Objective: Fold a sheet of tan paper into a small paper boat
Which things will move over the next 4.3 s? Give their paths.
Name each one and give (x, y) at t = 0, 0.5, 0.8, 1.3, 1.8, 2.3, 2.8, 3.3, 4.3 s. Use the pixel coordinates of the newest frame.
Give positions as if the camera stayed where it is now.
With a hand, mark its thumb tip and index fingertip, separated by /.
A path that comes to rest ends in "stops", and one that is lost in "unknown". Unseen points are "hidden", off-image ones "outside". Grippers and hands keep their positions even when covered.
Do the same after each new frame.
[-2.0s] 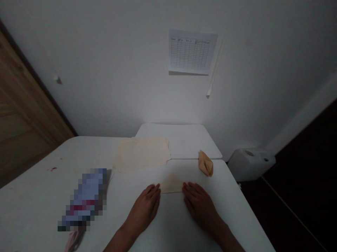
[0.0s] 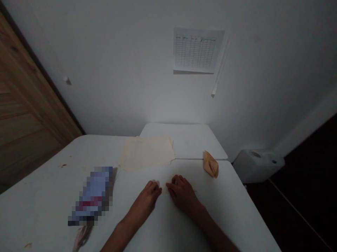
folded tan paper: (168, 184) (167, 186) (167, 186) (166, 187) (166, 188) (173, 188) (179, 185) stops
left hand: (159, 192)/(163, 195) (149, 207)/(162, 196) (147, 211)/(161, 197) (150, 209)/(159, 199) (151, 210)/(160, 199) (160, 195)/(165, 193) (174, 188)/(174, 190) (173, 187)/(172, 190) (173, 189)/(176, 187)
right hand: (170, 188)/(166, 187) (170, 188)/(166, 187) (168, 194)/(158, 190) (170, 192)/(161, 187) (171, 191)/(164, 184) (185, 187)/(183, 182) (184, 187)/(182, 177) (183, 189)/(178, 177) (185, 187)/(180, 188)

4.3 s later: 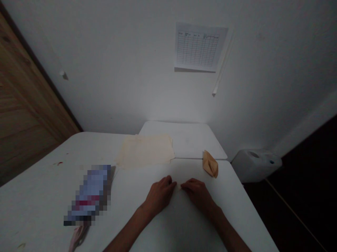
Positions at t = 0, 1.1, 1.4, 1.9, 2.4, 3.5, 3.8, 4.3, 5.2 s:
folded tan paper: (179, 187) (178, 186) (180, 187) (182, 187) (180, 186) (169, 185) (168, 185) (168, 185) (174, 175)
left hand: (172, 189)/(176, 186) (172, 190)/(176, 187) (172, 190)/(176, 187) (171, 192)/(182, 192) (171, 193)/(181, 191) (157, 198)/(158, 193) (156, 199)/(158, 197) (160, 194)/(160, 193) (166, 189)/(168, 191)
right hand: (185, 186)/(180, 187) (182, 185)/(179, 183) (186, 188)/(184, 185) (187, 187)/(185, 184) (184, 187)/(179, 182) (185, 188)/(183, 190) (185, 190)/(181, 191) (184, 190)/(178, 189) (175, 179)/(179, 169)

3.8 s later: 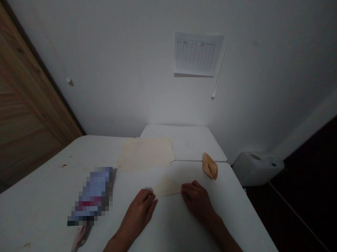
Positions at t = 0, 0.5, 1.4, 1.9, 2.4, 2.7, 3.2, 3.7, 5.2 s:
folded tan paper: (168, 187) (168, 187) (174, 177) (175, 177) (170, 183) (168, 188) (167, 191) (169, 190) (177, 204)
left hand: (157, 200)/(158, 199) (160, 196)/(160, 195) (166, 190)/(168, 193) (168, 191)/(170, 192) (162, 187)/(161, 174) (164, 184)/(163, 175) (162, 183)/(164, 177) (161, 185)/(166, 180) (175, 194)/(177, 193)
right hand: (184, 192)/(181, 193) (184, 192)/(178, 191) (175, 181)/(179, 171) (177, 182)/(179, 173) (177, 186)/(175, 179) (177, 188)/(173, 181) (178, 186)/(174, 181) (182, 184)/(177, 180) (179, 183)/(180, 179)

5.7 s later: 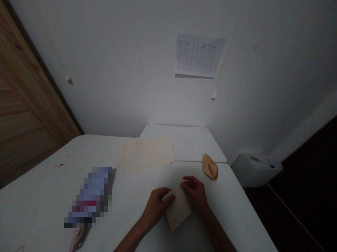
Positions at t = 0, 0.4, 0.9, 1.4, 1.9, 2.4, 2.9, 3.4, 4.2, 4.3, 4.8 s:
folded tan paper: (177, 206) (177, 205) (175, 205) (174, 202) (171, 201) (173, 200) (172, 199) (173, 198) (172, 191) (172, 192) (173, 206)
left hand: (175, 195)/(176, 199) (173, 191)/(175, 197) (171, 189)/(172, 195) (166, 190)/(167, 190) (164, 188)/(166, 189) (167, 203)/(174, 198) (165, 210)/(171, 201) (165, 213)/(175, 207) (169, 203)/(175, 199) (171, 203)/(176, 200) (168, 185)/(167, 179)
right hand: (182, 184)/(183, 180) (181, 184)/(181, 180) (179, 186)/(179, 186) (179, 188)/(179, 182) (179, 190)/(175, 190) (178, 191)/(174, 188) (181, 195)/(175, 188) (180, 200)/(176, 189) (181, 199)/(179, 191) (180, 197)/(179, 191) (185, 196)/(182, 190)

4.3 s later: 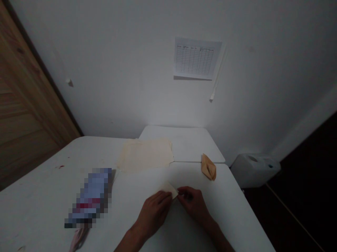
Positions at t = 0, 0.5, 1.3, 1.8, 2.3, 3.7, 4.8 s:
folded tan paper: (171, 192) (172, 205) (174, 209) (174, 211) (175, 199) (176, 196) (175, 196)
left hand: (169, 202)/(175, 199) (167, 185)/(166, 179) (170, 190)/(171, 193) (171, 190)/(172, 194) (169, 189)/(167, 185) (173, 210)/(176, 202) (172, 203)/(178, 191)
right hand: (179, 197)/(177, 191) (184, 195)/(180, 190) (178, 193)/(177, 197) (179, 196)/(179, 199) (184, 188)/(183, 193) (184, 194)/(181, 194) (182, 196)/(174, 182)

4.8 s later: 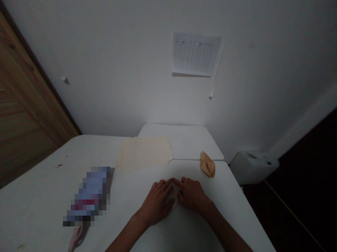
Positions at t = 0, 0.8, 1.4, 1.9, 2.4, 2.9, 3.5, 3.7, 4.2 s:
left hand: (171, 201)/(177, 189) (171, 200)/(175, 192) (170, 200)/(175, 192) (170, 200)/(174, 190) (166, 201)/(170, 192) (158, 204)/(165, 195) (162, 206)/(167, 193) (166, 208)/(173, 194) (170, 197)/(172, 200)
right hand: (181, 194)/(173, 180) (188, 201)/(186, 201) (179, 188)/(172, 180) (179, 188)/(172, 179) (179, 189)/(172, 179) (178, 189)/(171, 179) (178, 189)/(171, 180) (178, 189)/(171, 180) (178, 190)/(177, 191)

